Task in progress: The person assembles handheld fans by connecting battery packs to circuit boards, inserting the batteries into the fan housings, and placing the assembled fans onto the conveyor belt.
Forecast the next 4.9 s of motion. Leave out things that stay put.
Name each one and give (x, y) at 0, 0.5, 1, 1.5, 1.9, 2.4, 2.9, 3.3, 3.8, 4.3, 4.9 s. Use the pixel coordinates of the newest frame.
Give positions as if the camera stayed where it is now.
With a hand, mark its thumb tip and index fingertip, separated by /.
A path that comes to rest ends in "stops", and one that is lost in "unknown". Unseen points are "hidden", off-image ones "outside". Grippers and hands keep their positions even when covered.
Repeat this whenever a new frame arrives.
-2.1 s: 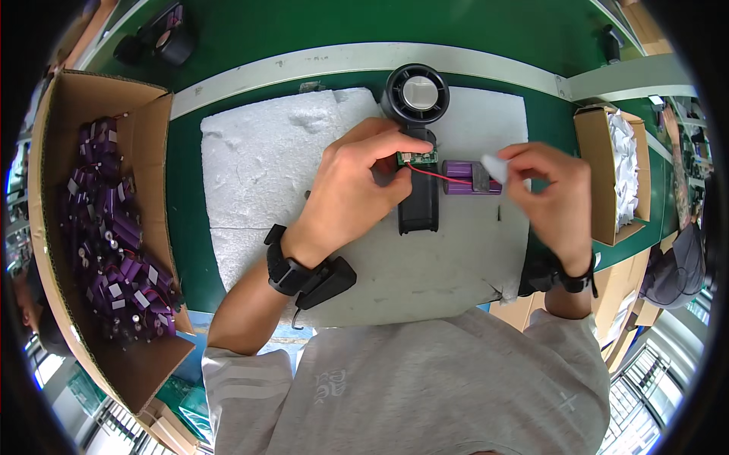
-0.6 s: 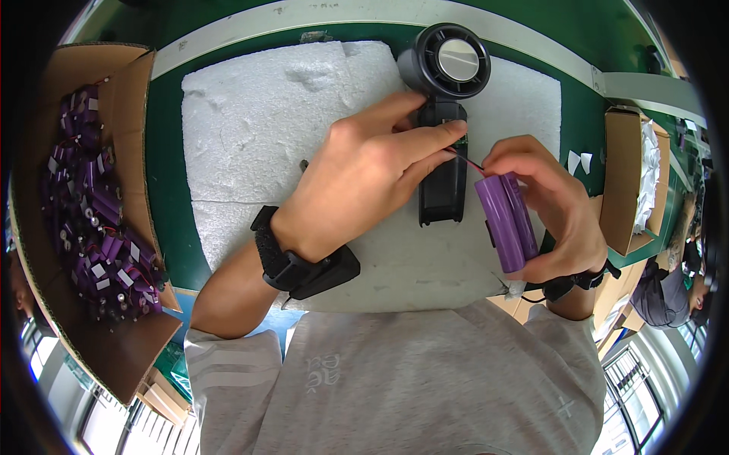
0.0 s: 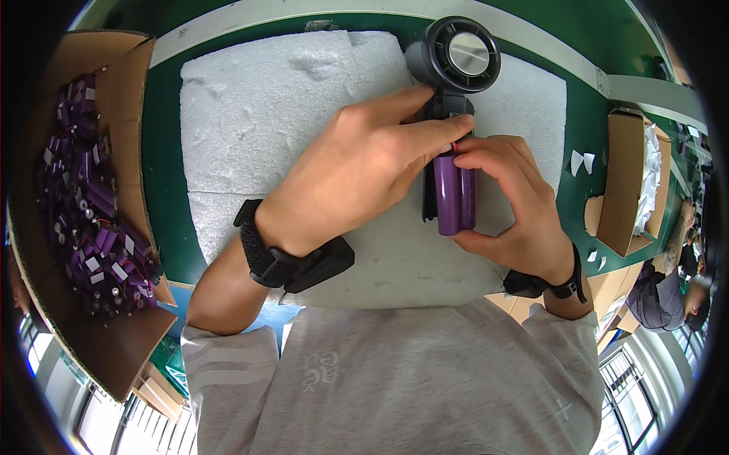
black handheld fan: (453, 102) (453, 103) (457, 102) (457, 102) (449, 108) (457, 89) outside stops
purple battery pack: (454, 193) (451, 188) (449, 183) (452, 181) (450, 179) (452, 172) (556, 99) (612, 58) hidden hidden hidden
black handheld fan: hidden hidden hidden hidden hidden hidden hidden hidden hidden outside (471, 2)
black handheld fan: hidden hidden hidden hidden hidden hidden hidden hidden outside (609, 153) (595, 162)
left hand: (420, 146)/(465, 121) (420, 143)/(467, 120) (434, 143)/(467, 121) (432, 145)/(463, 118) (441, 172)/(468, 123) (447, 161)/(475, 104) (446, 136)/(460, 86) (447, 139)/(461, 104) (392, 62)/(395, 20) unknown
right hand: (461, 227)/(457, 167) (454, 222)/(461, 186) (447, 216)/(473, 204) (449, 213)/(481, 201) (442, 213)/(452, 153) (446, 197)/(452, 138) outside unknown

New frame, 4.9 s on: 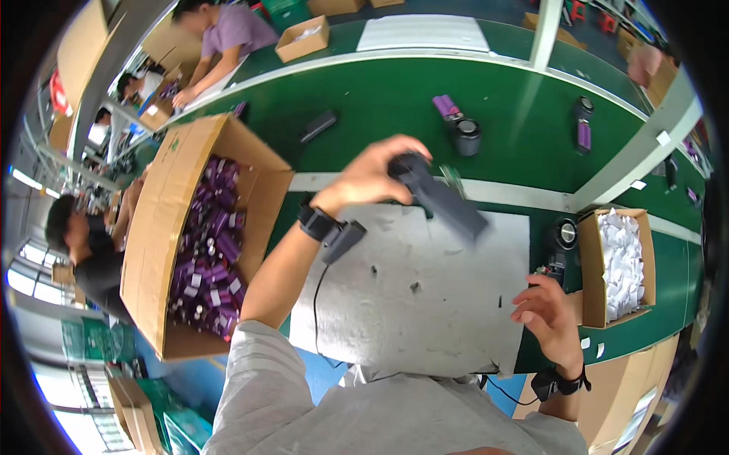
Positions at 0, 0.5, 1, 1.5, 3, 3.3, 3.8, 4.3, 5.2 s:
black handheld fan: (435, 196) (439, 269) (435, 265) (448, 256) (448, 252) (445, 251) (443, 255) stops
purple battery pack: hidden hidden hidden (333, 199) (472, 302) (476, 301) (468, 311) (471, 309) (479, 298)
left hand: (408, 196)/(428, 159) (347, 199)/(343, 164) (208, 168)/(213, 165) (302, 190)/(319, 187) (438, 292)/(445, 272) (440, 295)/(447, 277) (442, 293)/(449, 276) (446, 291)/(454, 272) (444, 287)/(466, 251)
right hand: (522, 317)/(529, 280) (453, 293)/(468, 237) (462, 300)/(441, 286) (459, 304)/(444, 286) (455, 287)/(460, 282) (458, 287)/(462, 282) (455, 298)/(458, 294) (459, 294)/(452, 282) (465, 287)/(460, 272)

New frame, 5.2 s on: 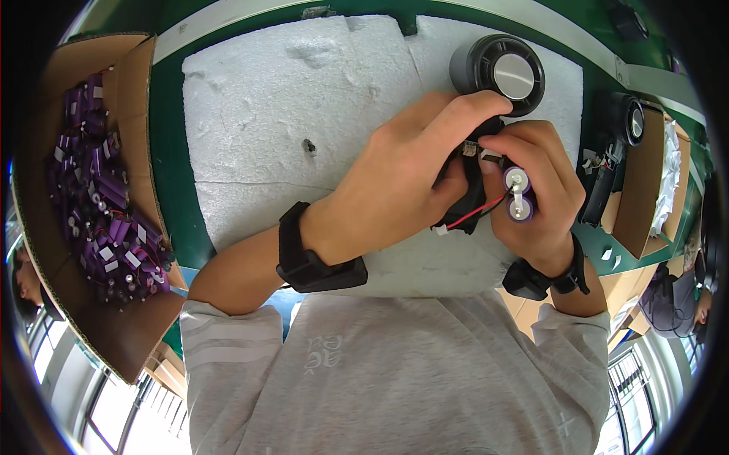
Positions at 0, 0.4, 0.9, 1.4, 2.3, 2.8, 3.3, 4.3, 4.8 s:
black handheld fan: (484, 129) (483, 127) (483, 128) (483, 129) (485, 132) (483, 131) (471, 110) stops
purple battery pack: (518, 195) (521, 188) (526, 186) (519, 185) (541, 161) (546, 159) (548, 151) (524, 179) (520, 174)
left hand: (450, 159)/(502, 106) (452, 161)/(499, 103) (452, 160)/(502, 106) (453, 162)/(499, 108) (454, 157)/(489, 145) (446, 164)/(485, 149) (437, 141)/(473, 117) (440, 147)/(483, 122) (447, 147)/(483, 119)
right hand: (488, 163)/(489, 143) (491, 166)/(490, 142) (489, 166)/(493, 142) (488, 166)/(495, 140) (499, 154)/(515, 130) (553, 145)/(522, 109) (509, 160)/(501, 125) (485, 168)/(492, 166) (473, 172)/(486, 172)

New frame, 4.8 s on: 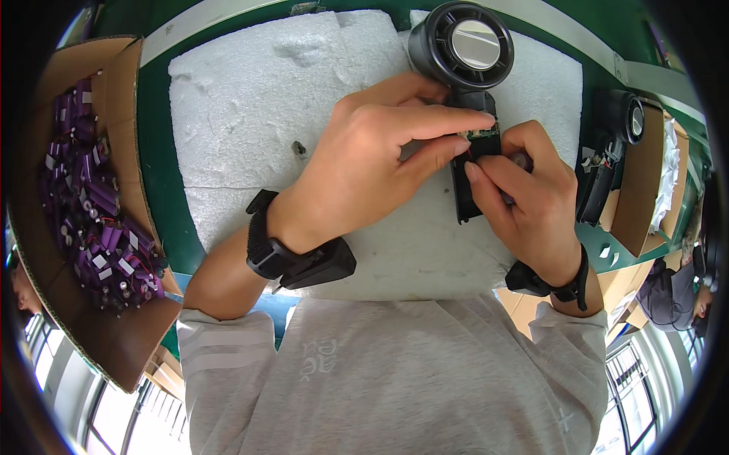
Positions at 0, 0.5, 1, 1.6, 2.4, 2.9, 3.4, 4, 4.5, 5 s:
black handheld fan: (472, 107) (472, 108) (472, 136) (474, 128) (453, 92) (447, 96) (449, 96) (450, 94) (449, 92) (445, 92)
purple battery pack: (518, 173) (521, 162) (518, 185) (517, 175) (510, 141) stops
left hand: (443, 146)/(480, 117) (434, 142)/(481, 120) (438, 163)/(482, 148) (443, 159)/(484, 145) (427, 129)/(462, 105) (422, 130)/(454, 105) stops
right hand: (470, 171)/(484, 172) (476, 167)/(484, 158) (478, 169)/(488, 130) (477, 165)/(486, 128) (531, 156)/(537, 125) (509, 170)/(517, 156) (512, 173)/(519, 158) (514, 168)/(517, 155) stops

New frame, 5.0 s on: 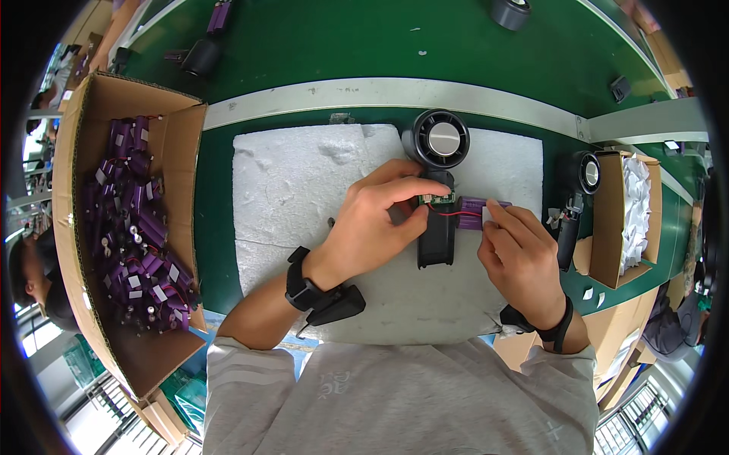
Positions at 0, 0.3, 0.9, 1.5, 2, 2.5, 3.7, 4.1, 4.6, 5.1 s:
purple battery pack: (483, 214) (482, 213) (487, 213) (478, 214) (470, 263) (482, 262) (438, 240) (434, 236) (427, 230) (438, 247)
right hand: (492, 234)/(491, 226) (490, 235)/(491, 230) (492, 229)/(499, 226) (481, 228)/(480, 193) (486, 283)/(465, 224) (492, 309)/(469, 219) (446, 280)/(451, 246) (446, 271)/(457, 248) (444, 262)/(448, 226) (446, 265)/(440, 214)

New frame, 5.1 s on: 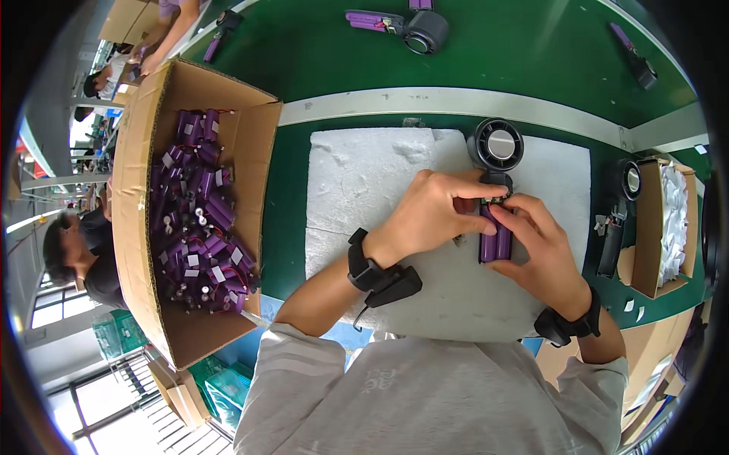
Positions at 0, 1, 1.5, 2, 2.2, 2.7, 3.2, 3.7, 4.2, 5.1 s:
black handheld fan: (496, 183) (555, 16) (555, 16) (555, 16) (555, 16) hidden hidden hidden hidden hidden
black handheld fan: (620, 210) (622, 192) (544, 172) (505, 184) (505, 184) (505, 184) (518, 192) stops
purple battery pack: (496, 233) (607, 68) (607, 68) (607, 68) (607, 68) (607, 68) hidden hidden hidden hidden
purple battery pack: hidden hidden hidden (222, 167) (201, 154) (559, 245) (548, 222) (540, 238) stops
left hand: (486, 230)/(501, 189) (235, 169)/(233, 143) (227, 175)/(232, 152) (217, 177)/(221, 151) (219, 157)/(204, 137) (482, 255)/(510, 187) (498, 233)/(504, 189) (492, 232)/(512, 206) (485, 230)/(511, 215) (486, 227)/(508, 226)
right hand: (499, 265)/(496, 212) (608, 221)/(627, 183) (552, 213)/(560, 164) (514, 224)/(517, 183) (521, 219)/(522, 186) (553, 223)/(531, 208) (524, 220)/(530, 199) (516, 227)/(520, 216) (520, 231)/(521, 223) (518, 231)/(519, 222)

